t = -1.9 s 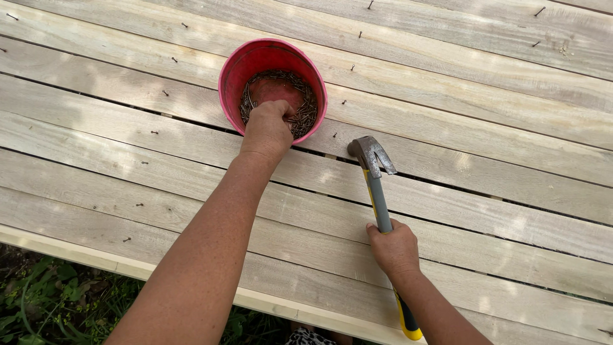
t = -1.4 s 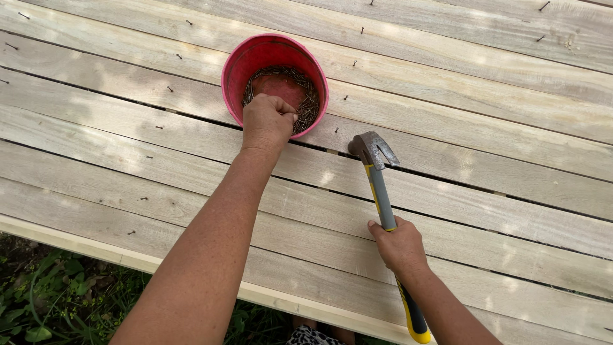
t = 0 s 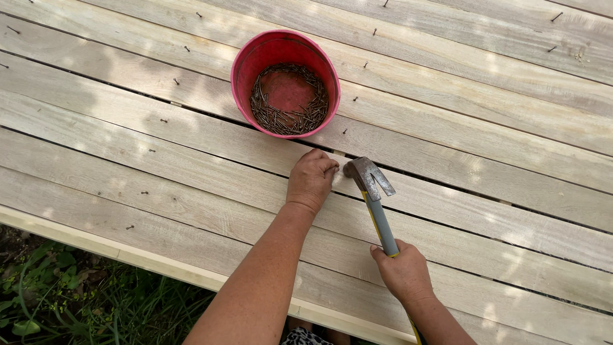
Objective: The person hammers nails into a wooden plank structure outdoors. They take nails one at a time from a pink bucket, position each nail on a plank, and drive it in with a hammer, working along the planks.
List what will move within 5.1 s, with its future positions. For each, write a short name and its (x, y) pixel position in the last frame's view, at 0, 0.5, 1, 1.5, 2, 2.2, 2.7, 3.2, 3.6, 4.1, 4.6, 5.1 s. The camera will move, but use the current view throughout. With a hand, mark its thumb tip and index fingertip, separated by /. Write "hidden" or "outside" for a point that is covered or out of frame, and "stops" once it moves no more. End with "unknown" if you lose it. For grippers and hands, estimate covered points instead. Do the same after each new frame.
claw hammer with grey and yellow handle: (381, 222) (383, 219) (384, 220) (374, 220) (374, 218) (375, 215) (380, 207) stops
pink bucket of nails: (285, 84) (285, 84) (285, 84) (285, 84) (285, 84) (285, 84) (285, 84) (285, 84) (285, 84) (303, 95) (300, 90) (299, 87)
left hand: (337, 169)/(337, 166) (339, 172)/(338, 171) (320, 168)/(324, 164) (314, 173)/(319, 172) (318, 170)/(320, 171) (315, 174)/(319, 171) (312, 174)/(317, 172) (300, 120)/(306, 97) (308, 113)/(319, 98) (324, 117)/(324, 116) (303, 122)/(315, 110) (307, 119)/(307, 117)
right hand: (372, 249)/(381, 262) (368, 242)/(376, 257) (373, 245)/(384, 256) (366, 247)/(376, 260) (366, 244)/(376, 261) (367, 245)/(376, 258) (366, 238)/(378, 253) (374, 226)/(382, 238) (375, 229)/(380, 242) (374, 229)/(378, 242) (373, 229)/(376, 239) (372, 229)/(377, 236)

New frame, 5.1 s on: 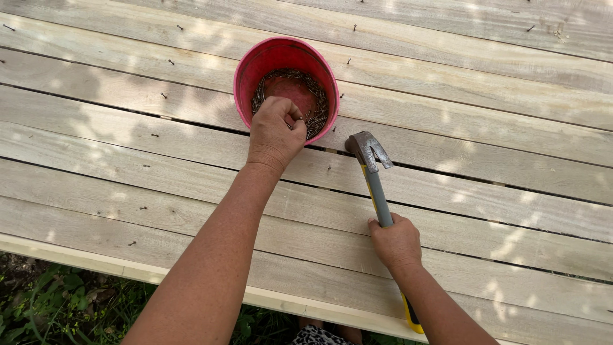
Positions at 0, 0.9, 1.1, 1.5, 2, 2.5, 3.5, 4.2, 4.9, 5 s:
claw hammer with grey and yellow handle: (378, 196) (369, 235) (370, 233) (374, 238) (370, 248) (377, 240) (370, 244) (379, 210) stops
pink bucket of nails: (286, 91) (286, 91) (286, 91) (286, 91) (286, 91) (286, 91) (286, 91) (286, 91) (286, 119) (285, 128)
small metal nail: (294, 125) (320, 199) (319, 198) (323, 197) (320, 199) hidden hidden (316, 204) stops
left hand: (296, 119)/(296, 118) (321, 201)/(321, 198) (319, 197)/(318, 197) (321, 201)/(321, 200) (320, 201)/(321, 200) (300, 221)/(303, 192) (299, 218)/(303, 191) (295, 127)/(298, 114) (307, 143)/(312, 138) (301, 151)/(306, 147)
right hand: (371, 221)/(377, 228) (357, 264)/(367, 275) (361, 263)/(373, 275) (367, 267)/(379, 278) (369, 276)/(379, 285) (370, 269)/(382, 282) (367, 277)/(379, 291) (373, 238)/(382, 244) (378, 235)/(382, 239) (377, 234)/(382, 238)

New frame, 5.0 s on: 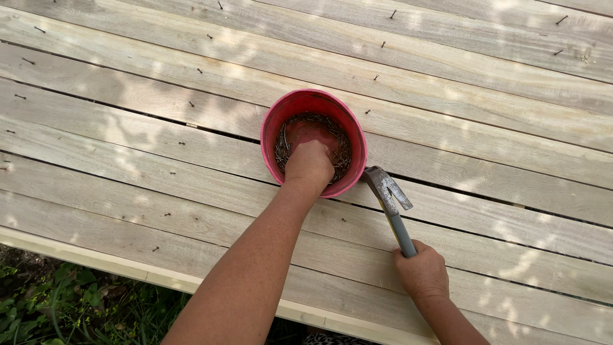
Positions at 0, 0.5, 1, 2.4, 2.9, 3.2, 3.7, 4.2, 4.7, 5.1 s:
claw hammer with grey and yellow handle: (397, 226) (394, 218) (396, 233) (380, 276) (378, 279) (379, 279) (380, 278) (379, 279) (381, 283) (378, 291)
pink bucket of nails: (313, 143) (295, 144) stops
small metal nail: hidden hidden hidden hidden (326, 233) (327, 235) (329, 239) (333, 244) (334, 247) (330, 243)
left hand: (325, 164)/(329, 160) (315, 155)/(316, 156) (322, 166)/(328, 167) (321, 228)/(317, 221) (324, 235)/(316, 229) (323, 234)/(320, 221) (329, 233)/(330, 230) (333, 239)/(332, 238) stops
right hand: (396, 249)/(400, 253) (392, 246)/(397, 251) (397, 267)/(408, 269) (377, 311)/(386, 312) (372, 311)/(381, 313) (372, 311)/(382, 312) (372, 310)/(382, 311) (372, 312)/(383, 313) (374, 316)/(386, 319) (372, 322)/(382, 322)

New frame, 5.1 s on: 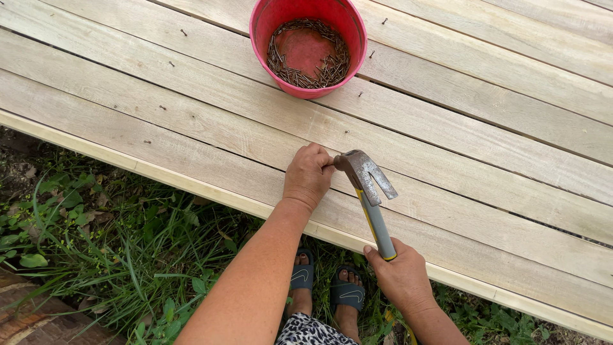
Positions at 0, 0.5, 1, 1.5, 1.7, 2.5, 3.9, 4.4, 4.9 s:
claw hammer with grey and yellow handle: (375, 221) (388, 206) (384, 210) (370, 221) (371, 222) (370, 219) (379, 225) (379, 224) (368, 246)
pink bucket of nails: (308, 42) (308, 42) (308, 42) (308, 34) (296, 10) (298, 94) stops
small metal nail: hidden hidden hidden hidden hidden hidden (300, 117) (307, 119) (323, 148)
left hand: (334, 168)/(332, 167) (311, 164)/(313, 163) (308, 166)/(314, 163) (310, 115)/(306, 86) (321, 59)/(328, 23) (306, 121)/(307, 101) (296, 117)/(299, 115) (304, 121)/(306, 117) (317, 155)/(317, 147)
right hand: (367, 248)/(376, 253) (365, 231)/(374, 246) (366, 236)/(376, 248) (364, 250)/(372, 257) (365, 250)/(374, 258) (362, 247)/(371, 250) (372, 253)/(382, 259) (372, 254)/(382, 260) (361, 272)/(371, 272)

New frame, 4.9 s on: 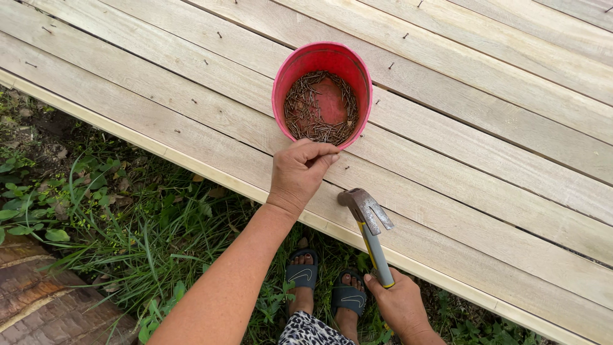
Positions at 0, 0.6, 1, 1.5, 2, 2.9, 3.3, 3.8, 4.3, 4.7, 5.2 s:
claw hammer with grey and yellow handle: (375, 252) (379, 261) (379, 262) (382, 257) (391, 246) (390, 241) (385, 244) (384, 256) (376, 248) (383, 245) (383, 245)
small metal nail: (340, 153) (332, 199) (334, 201) (334, 199) (329, 200) stops
left hand: (334, 159)/(334, 152) (331, 199)/(330, 196) (331, 205)/(331, 202) (334, 203)/(332, 202) (321, 197)/(325, 196) (315, 186)/(319, 183) (314, 189)/(318, 187) (315, 187)/(320, 185) stops
right hand: (367, 276)/(376, 277) (371, 286)/(381, 291) (371, 285)/(380, 288) (368, 276)/(375, 276) (368, 268)/(375, 282) (371, 264)/(376, 274) (374, 269)/(383, 275) (375, 280)/(384, 282) (372, 276)/(381, 279) (369, 266)/(378, 271) (371, 268)/(378, 263)

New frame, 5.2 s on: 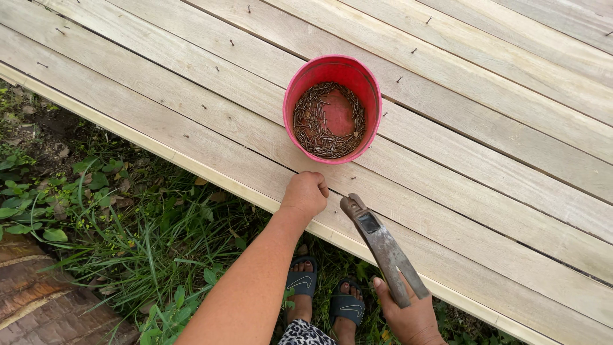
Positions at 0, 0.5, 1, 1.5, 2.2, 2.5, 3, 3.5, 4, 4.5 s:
claw hammer with grey and yellow handle: (387, 257) (422, 269) (384, 254) (375, 260) (380, 256) (362, 259) (375, 252) (478, 281) (512, 264) (511, 265)
pink bucket of nails: (332, 109) (332, 109) (332, 109) (332, 109) (332, 109) (329, 114) (422, 92) (455, 136) (439, 140) (439, 140)
left hand: (319, 192)/(325, 193) (313, 195)/(317, 195) (312, 194)/(318, 193) (311, 197)/(317, 195) (285, 164)/(293, 159) (306, 133)/(285, 120) (368, 115)/(363, 78) (428, 157)/(435, 119) (426, 154)/(421, 145) (436, 182)/(419, 121)
right hand: (375, 280)/(381, 275) (378, 274)/(386, 272) (373, 279)/(380, 280) (372, 288)/(378, 288) (375, 281)/(380, 277) (371, 288)/(374, 288) (379, 287)/(386, 288) (478, 311)/(482, 317) (514, 292)/(512, 299) (516, 291)/(512, 298)

